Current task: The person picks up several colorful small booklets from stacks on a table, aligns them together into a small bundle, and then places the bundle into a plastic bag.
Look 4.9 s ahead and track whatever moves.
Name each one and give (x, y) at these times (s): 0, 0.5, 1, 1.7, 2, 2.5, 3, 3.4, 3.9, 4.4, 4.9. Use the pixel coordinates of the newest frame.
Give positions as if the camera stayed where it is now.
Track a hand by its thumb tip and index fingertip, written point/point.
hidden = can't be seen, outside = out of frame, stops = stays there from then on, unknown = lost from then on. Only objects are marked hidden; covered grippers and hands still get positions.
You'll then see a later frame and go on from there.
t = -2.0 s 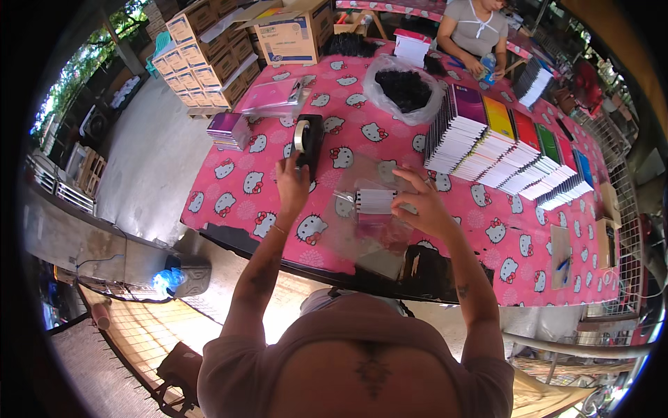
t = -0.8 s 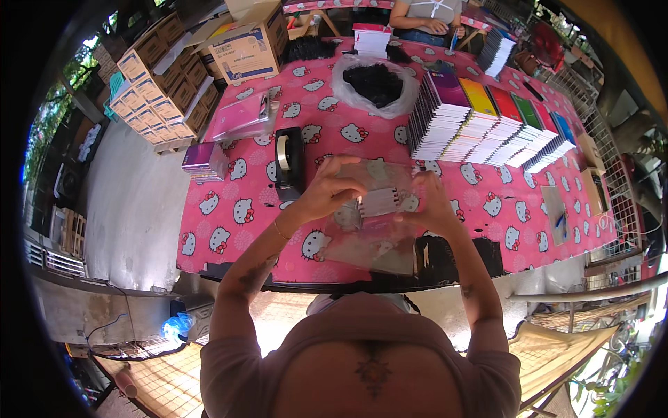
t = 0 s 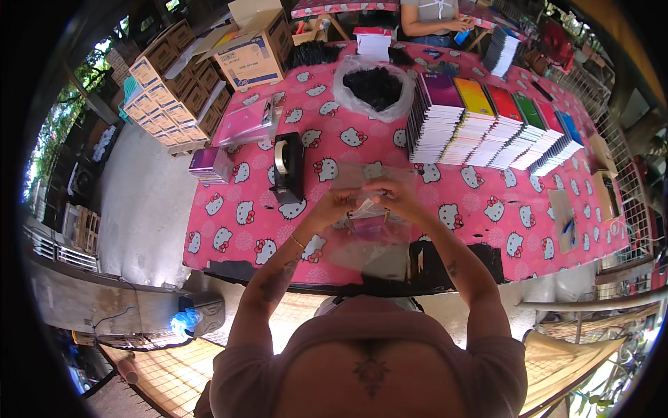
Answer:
left hand: (360, 206)/(364, 193) (367, 222)/(370, 205) (358, 212)/(360, 203) (282, 186)/(277, 183) (278, 202)/(280, 203) (365, 195)/(361, 190) (380, 214)/(374, 181) (354, 224)/(345, 201) (283, 184)/(280, 180) (273, 205)/(270, 204) (344, 209)/(352, 202)
right hand: (371, 205)/(366, 184) (374, 225)/(371, 210) (371, 214)/(372, 205) (372, 203)/(381, 184) (377, 203)/(385, 187) (378, 203)/(390, 189) (392, 220)/(386, 217) (381, 221)/(380, 202) (379, 205)/(381, 194) (356, 229)/(365, 210) (355, 230)/(359, 207)

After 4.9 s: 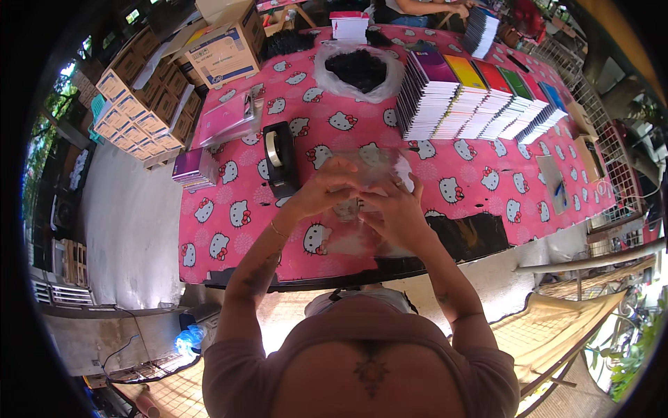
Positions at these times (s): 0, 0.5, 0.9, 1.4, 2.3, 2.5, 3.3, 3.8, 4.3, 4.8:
plastic-wrapped notebook bundle: (374, 204) (385, 207) (397, 203) (384, 206) (376, 206) (380, 201) (383, 201) (377, 202) (173, 153) (187, 146)
left hand: (353, 192)/(360, 184) (383, 192)/(388, 182) (388, 209)/(389, 180) (365, 192)/(367, 179) (377, 191)/(369, 169) (306, 170)/(292, 163) (369, 187)/(365, 180) (361, 209)/(357, 188) (170, 154)/(179, 165) (203, 149)/(185, 145)
right hand: (367, 213)/(369, 188) (382, 228)/(377, 202) (383, 180)/(382, 170) (389, 204)/(378, 169) (383, 193)/(385, 175) (383, 191)/(385, 174) (383, 192)/(387, 176) (394, 204)/(394, 190) (399, 202)/(398, 191) (418, 222)/(419, 213)

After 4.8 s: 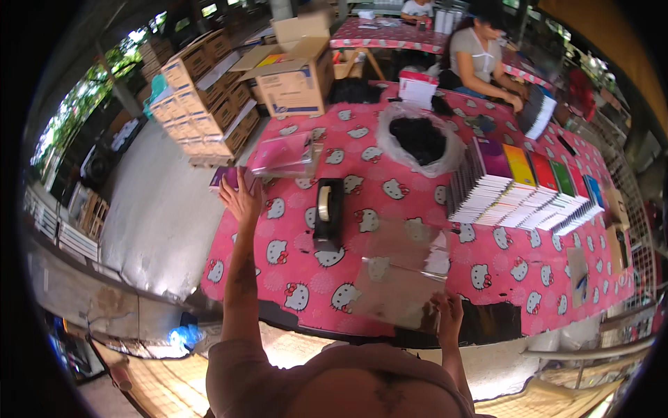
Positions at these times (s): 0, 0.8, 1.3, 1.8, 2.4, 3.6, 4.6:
plastic-wrapped notebook bundle: (233, 180) (362, 205) stops
blue spiral notebook: (594, 192) (605, 194) (550, 281) (560, 279) hidden hidden hidden
blue spiral notebook: hidden hidden (577, 237) (552, 275) (552, 275) hidden hidden
red spiral notebook: (543, 170) (543, 170) (543, 170) (542, 168) (558, 276) hidden hidden
green spiral notebook: (564, 179) (564, 179) (564, 179) (566, 180) (564, 284) hidden hidden
pink spiral notebook: (579, 183) (579, 183) (579, 183) (579, 183) (584, 180) (565, 282) (565, 282)
yellow spiral notebook: (520, 165) (520, 165) (520, 165) (520, 165) (520, 165) (528, 177) (542, 286)
left hand: (246, 184)/(229, 175) (585, 220)/(591, 211) (552, 257)/(564, 253) (531, 187)/(537, 174) (571, 216)/(575, 199) (528, 197)/(528, 185) (552, 257)/(552, 251)
right hand: (439, 300)/(442, 291) (592, 208)/(595, 194) (539, 290)/(543, 278) (558, 203)/(560, 190) (572, 203)/(576, 187) (534, 204)/(545, 173) (541, 268)/(544, 262)

